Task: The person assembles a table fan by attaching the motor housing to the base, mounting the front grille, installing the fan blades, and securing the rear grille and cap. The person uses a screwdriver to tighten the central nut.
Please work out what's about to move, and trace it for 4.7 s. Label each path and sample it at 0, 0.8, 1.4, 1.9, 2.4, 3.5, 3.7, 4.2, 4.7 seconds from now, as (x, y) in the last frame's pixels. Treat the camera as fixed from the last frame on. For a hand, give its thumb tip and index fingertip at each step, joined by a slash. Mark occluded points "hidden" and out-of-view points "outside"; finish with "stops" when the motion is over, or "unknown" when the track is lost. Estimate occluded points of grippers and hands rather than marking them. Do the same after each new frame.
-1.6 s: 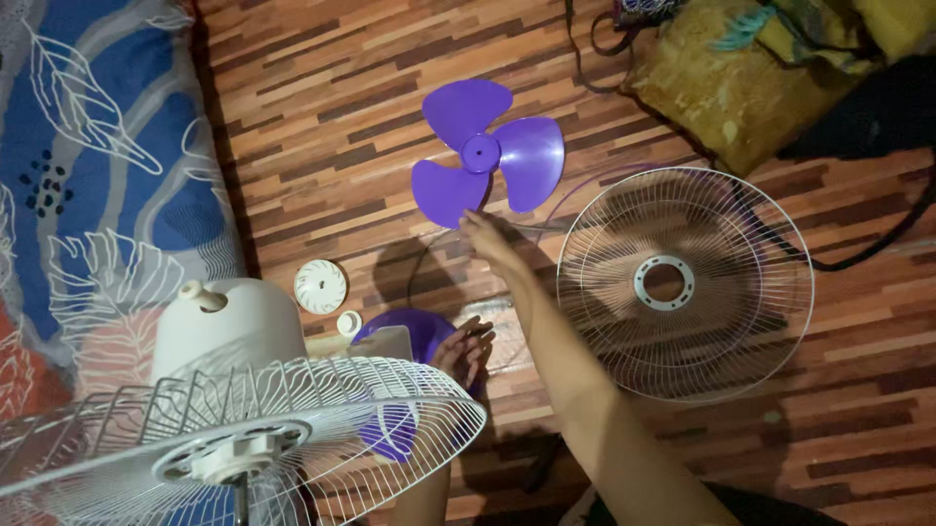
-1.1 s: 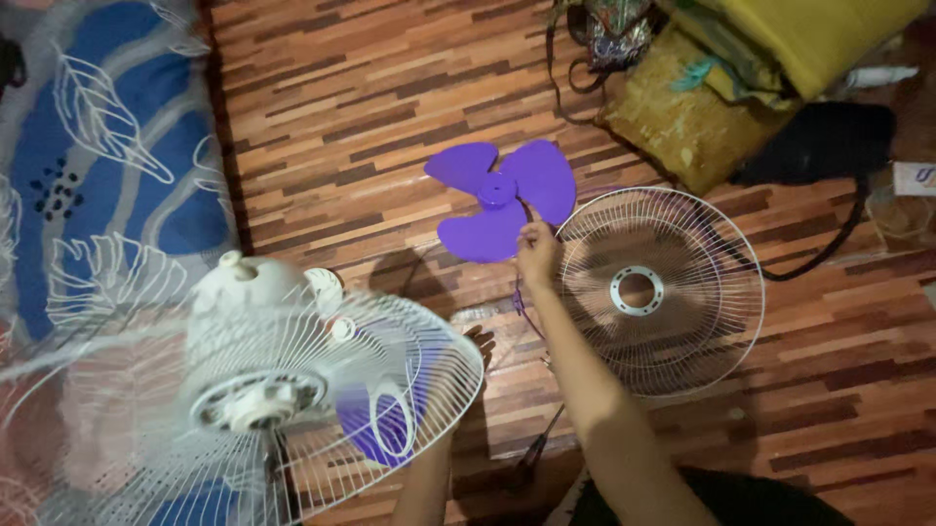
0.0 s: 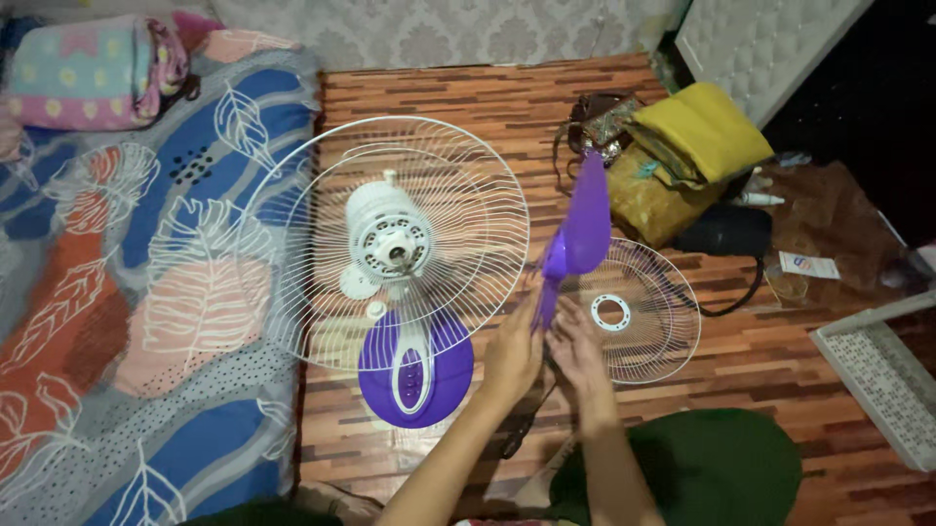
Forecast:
purple three-blade fan propeller: (563, 251) (494, 289) (480, 275) (499, 284) (531, 282) (552, 283) (551, 281) (554, 280) (541, 265)
white and purple table fan body with rear grille: (392, 245) (392, 245) (392, 245) (391, 249) (414, 253) (440, 265) stops
left hand: (538, 328)/(536, 281) (423, 360)/(434, 319) (244, 316)/(201, 299) (285, 284)/(273, 250) (345, 303)/(326, 260) (421, 324)/(388, 280) (422, 326)/(390, 283) (423, 333)/(396, 285) (424, 340)/(400, 288)
right hand: (556, 314)/(560, 292) (471, 310)/(527, 262) (470, 311)/(489, 282) (495, 308)/(498, 283) (522, 291)/(513, 283) (545, 274)/(529, 270) (544, 274)/(530, 268) (541, 278)/(536, 269) (524, 278)/(530, 264)

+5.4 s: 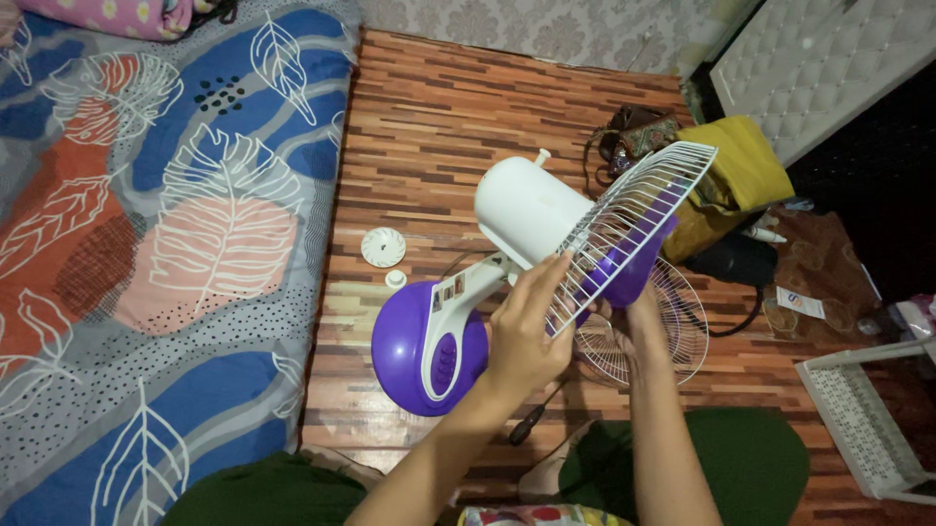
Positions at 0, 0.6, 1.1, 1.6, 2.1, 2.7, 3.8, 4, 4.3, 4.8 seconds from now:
purple three-blade fan propeller: (616, 272) (626, 266) (634, 276) (645, 284) (639, 286) (624, 256) (633, 267) (636, 277) (648, 278) (640, 274)
white and purple table fan body with rear grille: (550, 238) (558, 239) (560, 244) (565, 249) (572, 246) (561, 235) (548, 245) (548, 255) (558, 259) (559, 256)
left hand: (562, 314)/(566, 254) (582, 339)/(588, 278) (596, 350)/(577, 285) (616, 355)/(591, 304) (606, 344)/(587, 298) (571, 311)/(564, 275) (593, 355)/(592, 321) (608, 378)/(598, 339) (616, 389)/(609, 351) (608, 386)/(600, 343)
right hand: (616, 263)/(607, 269) (621, 261)/(607, 268) (625, 268)/(610, 272) (644, 270)/(627, 273) (639, 290)/(627, 291) (595, 286)/(642, 252) (643, 269)/(619, 271) (647, 277)/(625, 279) (654, 282)/(632, 282) (654, 275)/(624, 279)

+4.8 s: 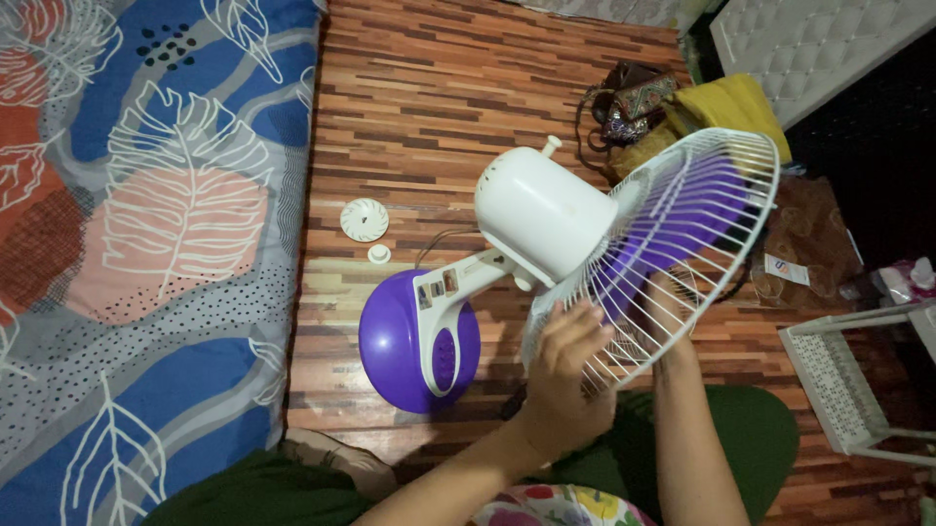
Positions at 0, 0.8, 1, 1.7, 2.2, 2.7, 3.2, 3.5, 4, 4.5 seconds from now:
purple three-blade fan propeller: (638, 248) (546, 199) (542, 193) (543, 209) (570, 215) (589, 223) (588, 221) (581, 220) (576, 216) (562, 227)
white and purple table fan body with rear grille: (559, 234) (504, 183) (498, 180) (496, 189) (500, 207) (490, 230) (488, 234) (490, 236) (487, 233) (490, 247)
left hand: (611, 373)/(605, 330) (467, 258)/(457, 205) (449, 256)/(439, 212) (423, 260)/(424, 210) (512, 314)/(521, 269) (568, 344)/(570, 317) (581, 352)/(584, 325) (578, 355)/(584, 325) (582, 348)/(573, 320) (433, 202)/(407, 173)
right hand: (652, 250)/(620, 253) (522, 227)/(560, 163) (517, 222)/(557, 157) (526, 240)/(561, 178) (560, 242)/(581, 187) (590, 244)/(590, 203) (584, 238)/(574, 233) (572, 234)/(562, 231) (577, 239)/(570, 203) (563, 256)/(569, 200)

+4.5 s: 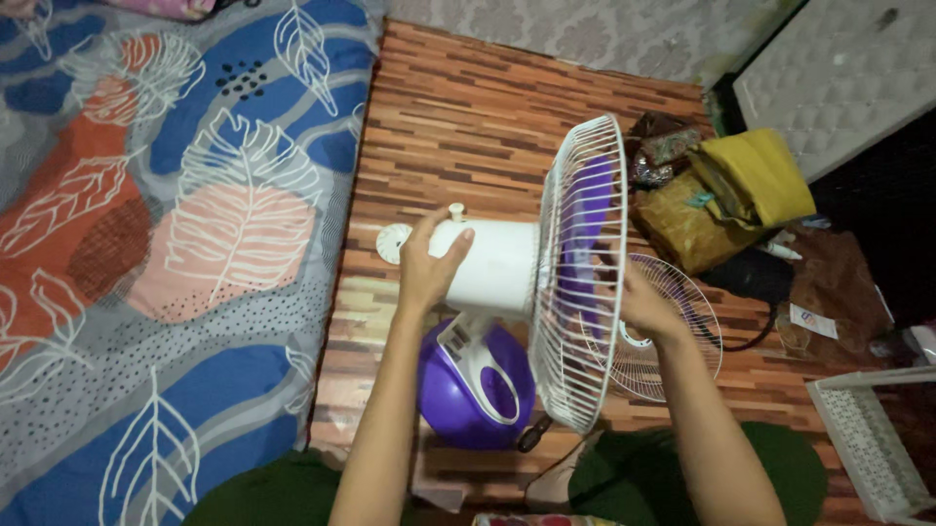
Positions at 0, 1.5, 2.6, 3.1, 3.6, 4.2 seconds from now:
purple three-blade fan propeller: (585, 260) (623, 287) (641, 305) (656, 307) (653, 274) (654, 271)
white and purple table fan body with rear grille: (518, 273) (557, 282) (561, 289) (572, 289) (571, 256) (567, 247)
left hand: (468, 230)/(446, 204) (509, 221)/(497, 224) (519, 228)/(510, 227) (531, 230)/(523, 230) (525, 198)/(518, 195) (528, 194)/(521, 193)
right hand: (586, 286)/(592, 236) (634, 287)/(621, 271) (657, 304)/(640, 304) (654, 343)/(656, 312) (649, 301)/(652, 270) (651, 305)/(654, 276)

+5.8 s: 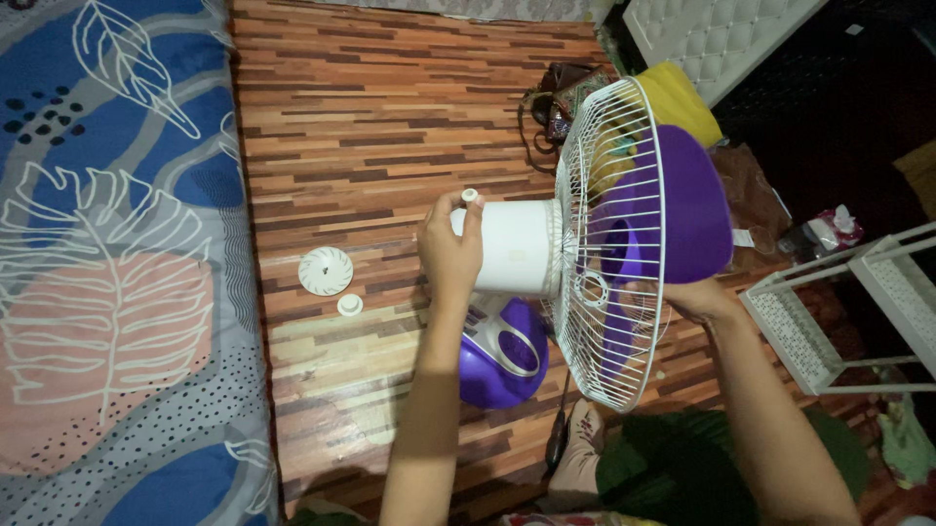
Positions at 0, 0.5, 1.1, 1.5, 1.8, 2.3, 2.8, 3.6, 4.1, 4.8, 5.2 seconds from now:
purple three-blade fan propeller: (630, 253) (628, 253) (604, 250) (600, 247) (604, 251) (610, 240) (620, 239) (557, 210) stops
white and purple table fan body with rear grille: (538, 251) (536, 252) (535, 255) (537, 256) (539, 258) (537, 253) (544, 254) (540, 247) (537, 229) (507, 208) (503, 212)
left hand: (479, 199)/(469, 198) (480, 199)/(469, 196) (480, 204)/(470, 202) (481, 205)/(471, 202) (482, 205)/(470, 204) (482, 202)/(471, 201) (484, 202)/(472, 199) (635, 328)/(599, 250) (461, 253)/(499, 182) (432, 136)/(427, 107) (411, 146)/(413, 114)
right hand: (634, 285)/(628, 259) (633, 292)/(631, 258) (612, 292)/(608, 260) (605, 289)/(605, 257) (606, 286)/(606, 254) (613, 244)/(602, 233) (611, 247)/(599, 250) (570, 307)/(559, 305) (523, 321)/(511, 312) (470, 307)/(466, 293) (468, 306)/(466, 292)

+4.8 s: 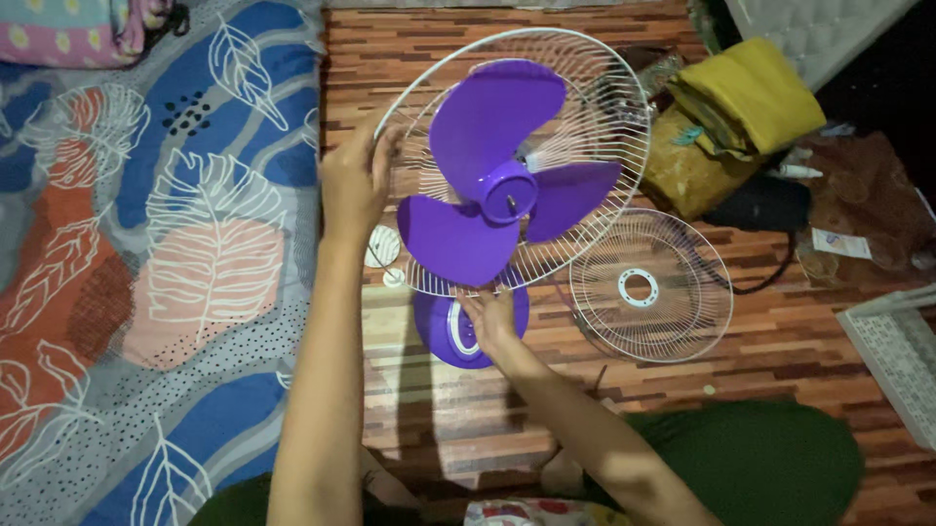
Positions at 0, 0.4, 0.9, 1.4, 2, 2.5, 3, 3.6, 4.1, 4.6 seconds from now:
white and purple table fan body with rear grille: (490, 193) (483, 196) (494, 180) (500, 174) (500, 174) (500, 174) (485, 180) (487, 183) (492, 179) (493, 179)
small white blade cap: (393, 276) (393, 276) (393, 276) (393, 276) hidden hidden (403, 359) (522, 216) (508, 206) (512, 206)
left hand: (392, 132)/(389, 109) (379, 141)/(379, 115) (390, 189)/(386, 145) (332, 292)/(328, 283) (318, 313)/(319, 304) (339, 289)/(340, 286) (406, 244)/(375, 208) (384, 234)/(348, 193) (382, 239)/(359, 203) (385, 242)/(359, 204)
right hand: (486, 288)/(489, 276) (481, 286)/(484, 275) (468, 318)/(468, 318) (413, 312)/(404, 295) (389, 309)/(379, 301) (407, 355)/(405, 340) (416, 371)/(408, 345) (517, 225)/(531, 199) (506, 218)/(514, 194) (498, 220)/(521, 191)

